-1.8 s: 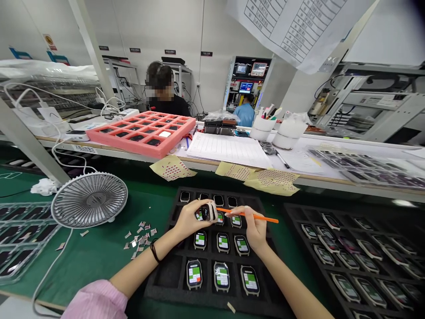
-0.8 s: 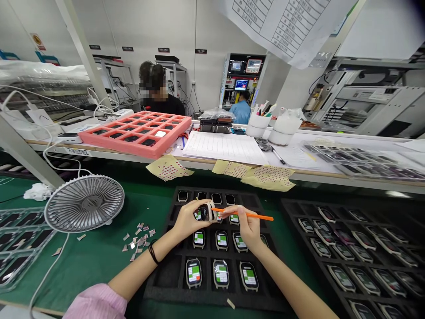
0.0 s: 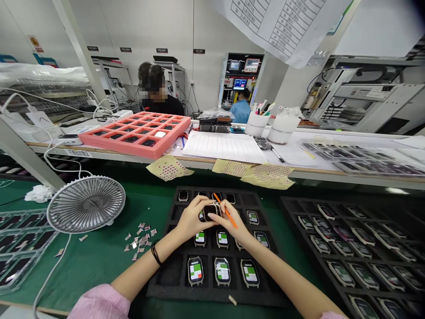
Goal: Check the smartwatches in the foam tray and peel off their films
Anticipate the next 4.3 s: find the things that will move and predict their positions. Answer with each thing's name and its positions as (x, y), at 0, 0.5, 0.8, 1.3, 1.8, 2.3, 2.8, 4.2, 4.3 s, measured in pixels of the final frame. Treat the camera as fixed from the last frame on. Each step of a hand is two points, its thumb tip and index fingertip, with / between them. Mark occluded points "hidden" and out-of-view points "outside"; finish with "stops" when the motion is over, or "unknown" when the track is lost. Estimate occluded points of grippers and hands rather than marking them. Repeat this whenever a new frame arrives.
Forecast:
orange stick tool: (225, 210) (231, 208) (235, 204) (255, 194) (251, 198) (223, 204) (223, 208) (229, 202) (229, 202)
silver smartwatch: (209, 212) (209, 206) (203, 200) (186, 204) (182, 212) hidden hidden hidden hidden
silver smartwatch: (217, 210) (222, 209) (224, 205) (245, 194) (247, 200) stops
silver smartwatch: (202, 216) (202, 216) (202, 216) (202, 216) (202, 216) (200, 215) (202, 216) (204, 204) (204, 205)
left hand: (216, 220)/(215, 203) (213, 213)/(210, 198) (208, 207)/(203, 192) (189, 212)/(191, 201) (183, 217)/(185, 208) (200, 206)/(200, 209) (204, 208)/(207, 211) (208, 203)/(209, 196) (209, 204)/(209, 196)
right hand: (211, 215)/(224, 214) (222, 204)/(229, 210) (227, 201)/(233, 207) (243, 189)/(251, 196) (240, 197)/(246, 200) (216, 210)/(215, 209) (216, 207)/(211, 207) (223, 204)/(217, 198) (222, 206)/(217, 198)

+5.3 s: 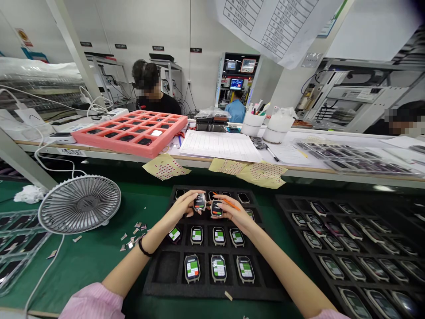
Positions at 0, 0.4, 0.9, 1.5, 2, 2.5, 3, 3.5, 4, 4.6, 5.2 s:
left hand: (200, 194)/(205, 194) (203, 199)/(204, 191) (204, 199)/(204, 192) (203, 198)/(204, 191) (203, 198)/(204, 193) (204, 199)/(206, 195) (203, 201)/(205, 193) (203, 200)/(205, 194) (203, 199)/(205, 193) (204, 204)/(203, 188) (205, 199)/(205, 196)
right hand: (219, 204)/(214, 197) (218, 206)/(213, 197) (216, 214)/(213, 197) (217, 207)/(214, 197) (218, 205)/(214, 197) (218, 204)/(214, 198) (217, 207)/(214, 199) (218, 207)/(214, 197) (219, 202)/(214, 197) (217, 211)/(214, 194) (219, 205)/(215, 196)

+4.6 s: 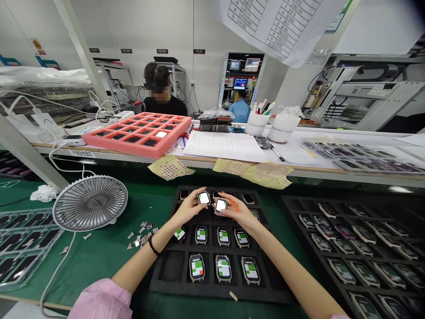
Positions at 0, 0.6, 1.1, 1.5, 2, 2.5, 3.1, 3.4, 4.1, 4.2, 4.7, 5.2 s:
orange stick tool: (230, 201) (233, 201) (233, 200) (233, 202) (233, 202) (229, 205) (225, 208) (229, 212) (227, 213) (226, 211) (244, 206) (243, 207)
silver smartwatch: (204, 198) (203, 204) (201, 200) (200, 207) (203, 202) (208, 205) (211, 212) (214, 214) (215, 216) (214, 214) (210, 208) (211, 209)
silver smartwatch: (220, 206) (224, 209) (225, 207) (226, 207) (223, 205) (221, 208) (217, 212) (220, 214) (220, 216) (220, 214) (215, 208) (215, 209)
left hand: (208, 204)/(207, 188) (209, 199)/(210, 196) (208, 202)/(207, 193) (207, 197)/(208, 200) (207, 199)/(208, 193) (213, 213)/(212, 194) (215, 220)/(218, 207) (218, 225)/(220, 206) (218, 224)/(221, 209) (218, 223)/(219, 207) (214, 217)/(214, 199) (214, 218)/(213, 200)
right hand: (221, 211)/(218, 194) (223, 205)/(219, 196) (222, 207)/(219, 195) (225, 199)/(221, 196) (223, 206)/(219, 193) (222, 200)/(217, 195) (214, 213)/(211, 200) (219, 216)/(212, 201) (216, 219)/(210, 201) (216, 213)/(211, 198) (248, 194)/(234, 208) (246, 195)/(232, 210)

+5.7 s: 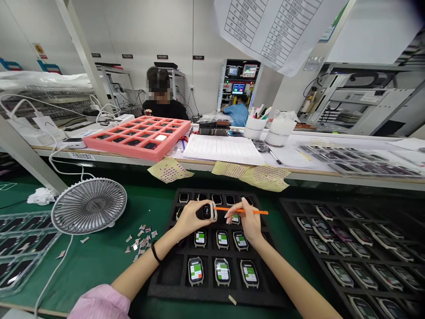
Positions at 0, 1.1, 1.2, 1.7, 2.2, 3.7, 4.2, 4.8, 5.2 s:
orange stick tool: (242, 211) (259, 207) (259, 205) (266, 208) (263, 210) (245, 196) (240, 200) stops
silver smartwatch: (210, 211) (206, 206) (201, 210) hidden hidden hidden hidden hidden hidden
silver smartwatch: (214, 211) (222, 216) stops
silver smartwatch: (235, 218) (235, 218) (235, 218) (235, 218) (235, 218) (214, 203) (215, 206) stops
silver smartwatch: (252, 218) (252, 218) (252, 218) (252, 218) (252, 218) (232, 199) (228, 202) stops
left hand: (213, 220)/(213, 202) (211, 216)/(211, 202) (208, 220)/(206, 204) (225, 211)/(221, 209) (224, 207)/(218, 210) (218, 205)/(218, 197) (217, 203)/(219, 199) stops
right hand: (243, 199)/(230, 214) (255, 197)/(246, 209) (256, 197)/(247, 204) (257, 209)/(256, 213) (254, 209)/(252, 211) (233, 195)/(231, 193) (230, 202)/(228, 196) stops

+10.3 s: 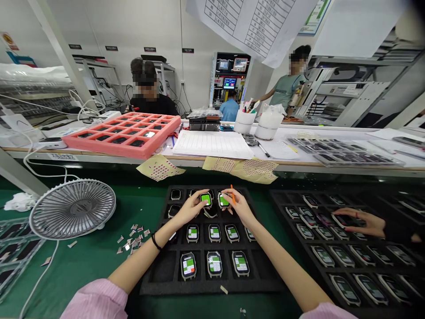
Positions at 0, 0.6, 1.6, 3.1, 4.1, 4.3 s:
orange stick tool: (233, 196) (231, 195) (224, 204) (244, 204) (241, 207) (241, 207)
silver smartwatch: (223, 199) (222, 198) (216, 205) stops
left hand: (208, 201)/(209, 191) (210, 203)/(208, 189) (210, 211)/(217, 197) (214, 212)/(214, 194) stops
right hand: (223, 195)/(222, 194) (218, 206)/(220, 194) (214, 201)/(211, 195) (251, 191)/(231, 202) (243, 196)/(225, 208) (244, 196)/(225, 208)

